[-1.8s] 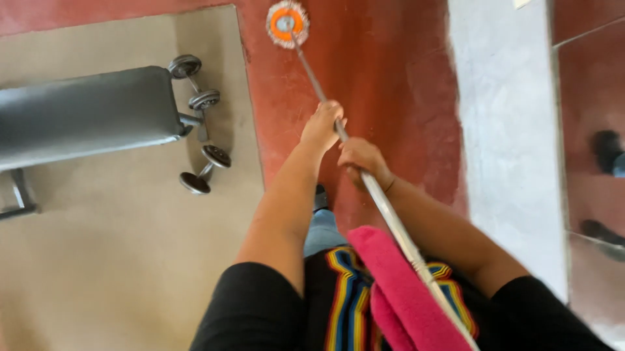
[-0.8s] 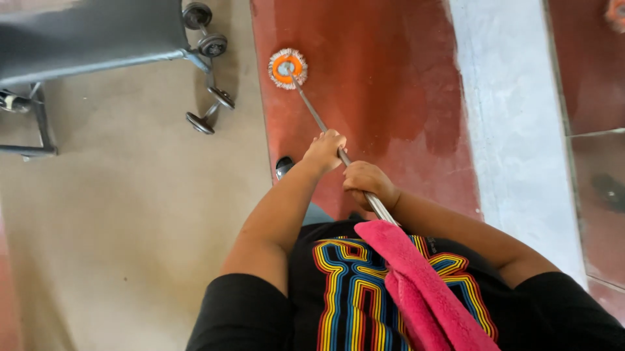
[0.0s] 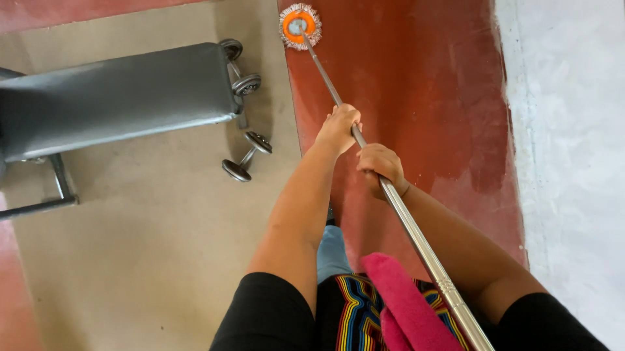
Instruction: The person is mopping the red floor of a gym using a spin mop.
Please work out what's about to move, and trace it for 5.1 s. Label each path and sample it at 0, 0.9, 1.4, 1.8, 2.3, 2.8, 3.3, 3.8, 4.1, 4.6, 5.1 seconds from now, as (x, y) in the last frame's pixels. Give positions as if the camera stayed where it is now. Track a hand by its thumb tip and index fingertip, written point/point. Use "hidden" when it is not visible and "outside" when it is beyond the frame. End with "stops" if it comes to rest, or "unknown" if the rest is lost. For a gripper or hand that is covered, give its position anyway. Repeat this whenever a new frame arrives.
spin mop with orange head and steel handle: (358, 137) (392, 303) (397, 341) (375, 282) (352, 236) (357, 325) outside (379, 320) (377, 269) (378, 299) outside
left hand: (359, 127)/(353, 128) (384, 268)/(378, 265) (388, 298)/(380, 294) (373, 248)/(364, 245) (357, 211)/(348, 207) (359, 286)/(352, 282) outside (379, 285)/(373, 282) (378, 242)/(372, 238) (379, 264)/(374, 260) outside
right hand: (365, 169)/(358, 168) outside outside (386, 348)/(378, 342) (354, 286)/(346, 285) outside outside outside (382, 326)/(374, 323) outside outside

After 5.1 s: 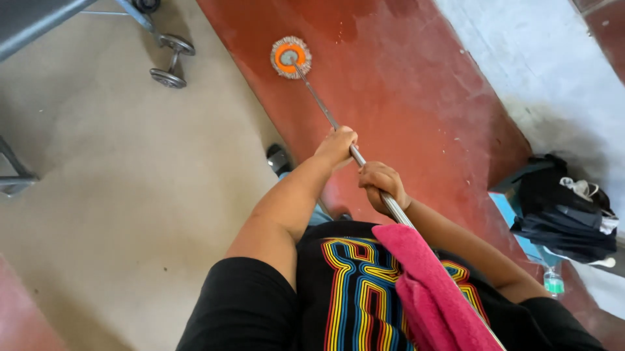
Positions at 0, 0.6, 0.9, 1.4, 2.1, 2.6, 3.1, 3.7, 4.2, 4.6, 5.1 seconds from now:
spin mop with orange head and steel handle: (357, 157) (350, 117) (328, 57) outside outside (315, 37) (326, 113) (385, 216) (379, 170) (370, 98) (383, 128)
left hand: (357, 149)/(352, 147) (350, 116)/(345, 114) (331, 68)/(325, 66) (318, 6)/(310, 7) outside (323, 54)/(314, 48) (325, 118)/(325, 113) (374, 202)/(374, 198) (375, 162)/(370, 160) (371, 89)/(371, 97) (373, 127)/(373, 126)
right hand: (368, 180)/(359, 186) (359, 128)/(351, 134) (327, 52)/(322, 58) outside outside (318, 32)/(310, 33) (326, 124)/(317, 128) (401, 254)/(389, 259) (393, 194)/(385, 199) (380, 111)/(371, 114) (397, 144)/(387, 146)

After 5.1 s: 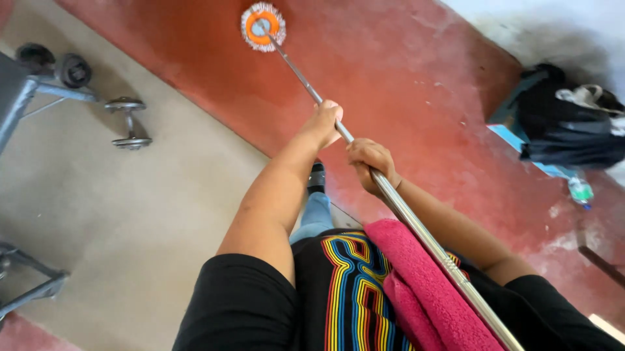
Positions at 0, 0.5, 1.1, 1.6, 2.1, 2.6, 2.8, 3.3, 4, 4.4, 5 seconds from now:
spin mop with orange head and steel handle: (345, 133) (414, 219) (382, 152) (360, 81) (346, 21) (308, 10) (305, 45) (302, 177) (313, 148) (329, 65) (319, 90)
left hand: (338, 125)/(338, 123) (400, 205)/(399, 195) (374, 145)/(374, 139) (356, 88)/(354, 86) (346, 38)/(343, 33) (315, 34)/(311, 24) (310, 65)/(310, 53) (311, 173)/(316, 161) (317, 142)/(318, 142) (335, 75)/(333, 69) (326, 96)/(326, 91)
right hand: (358, 158)/(349, 164) (437, 264)/(425, 268) (399, 181)/(389, 187) (372, 91)/(361, 100) (353, 14)/(342, 20) outside (296, 42)/(277, 39) (282, 213)/(268, 208) (301, 178)/(286, 172) (321, 78)/(306, 69) (307, 101)/(293, 95)

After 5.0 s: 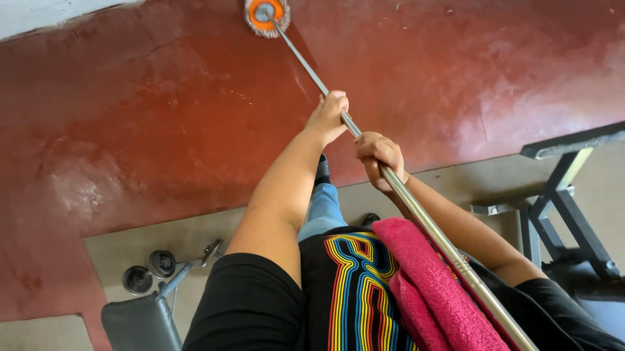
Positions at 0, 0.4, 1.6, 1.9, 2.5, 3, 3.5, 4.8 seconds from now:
spin mop with orange head and steel handle: (352, 126) (394, 197) (367, 99) (363, 83) (390, 153) (440, 249) (438, 199) (430, 135)
left hand: (347, 119)/(344, 114) (385, 181)/(380, 173) (363, 98)/(359, 93) (357, 83)/(354, 80) (386, 136)/(384, 139) (439, 225)/(438, 220) (421, 180)/(417, 178) (410, 127)/(409, 121)
right hand: (371, 152)/(357, 158) (421, 244)/(407, 245) (388, 120)/(375, 124) (382, 101)/(368, 106) (412, 189)/(398, 192) (464, 300)/(448, 289) (473, 257)/(453, 240) (465, 166)/(451, 168)

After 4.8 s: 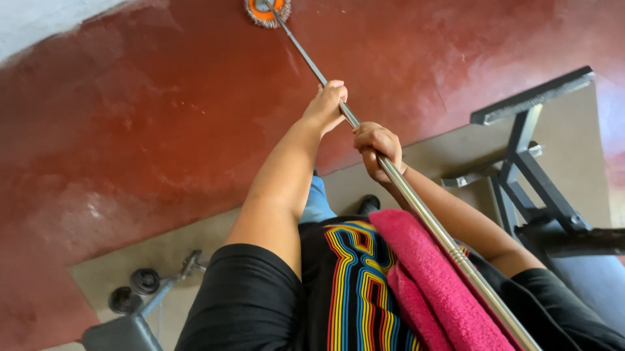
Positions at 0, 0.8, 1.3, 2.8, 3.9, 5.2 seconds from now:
spin mop with orange head and steel handle: (350, 116) (408, 155) (383, 53) outside outside outside
left hand: (344, 111)/(340, 105) (396, 143)/(391, 136) (376, 63)/(370, 53) outside outside outside
right hand: (367, 143)/(355, 147) (441, 194)/(427, 198) (411, 63)/(397, 70) outside outside outside

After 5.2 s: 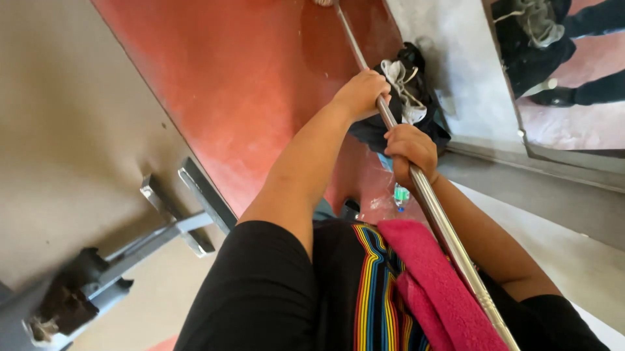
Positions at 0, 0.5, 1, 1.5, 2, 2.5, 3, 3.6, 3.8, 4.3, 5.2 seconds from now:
spin mop with orange head and steel handle: (387, 116) (394, 231) (391, 213) (356, 117) (362, 137) (390, 199) (317, 134) (230, 28) outside outside (237, 165)
left hand: (386, 101)/(378, 100) (391, 200)/(384, 201) (384, 184)/(378, 185) (357, 99)/(349, 103) (362, 112)/(353, 115) (378, 168)/(371, 176) (316, 118)/(312, 118) (243, 26)/(234, 29) outside outside (252, 140)/(241, 145)
right hand: (393, 149)/(384, 153) (416, 311)/(407, 294) (417, 288)/(406, 271) (368, 152)/(364, 159) (379, 179)/(373, 184) (424, 259)/(414, 259) (333, 184)/(327, 181) (228, 46)/(229, 55) outside outside (236, 215)/(237, 215)

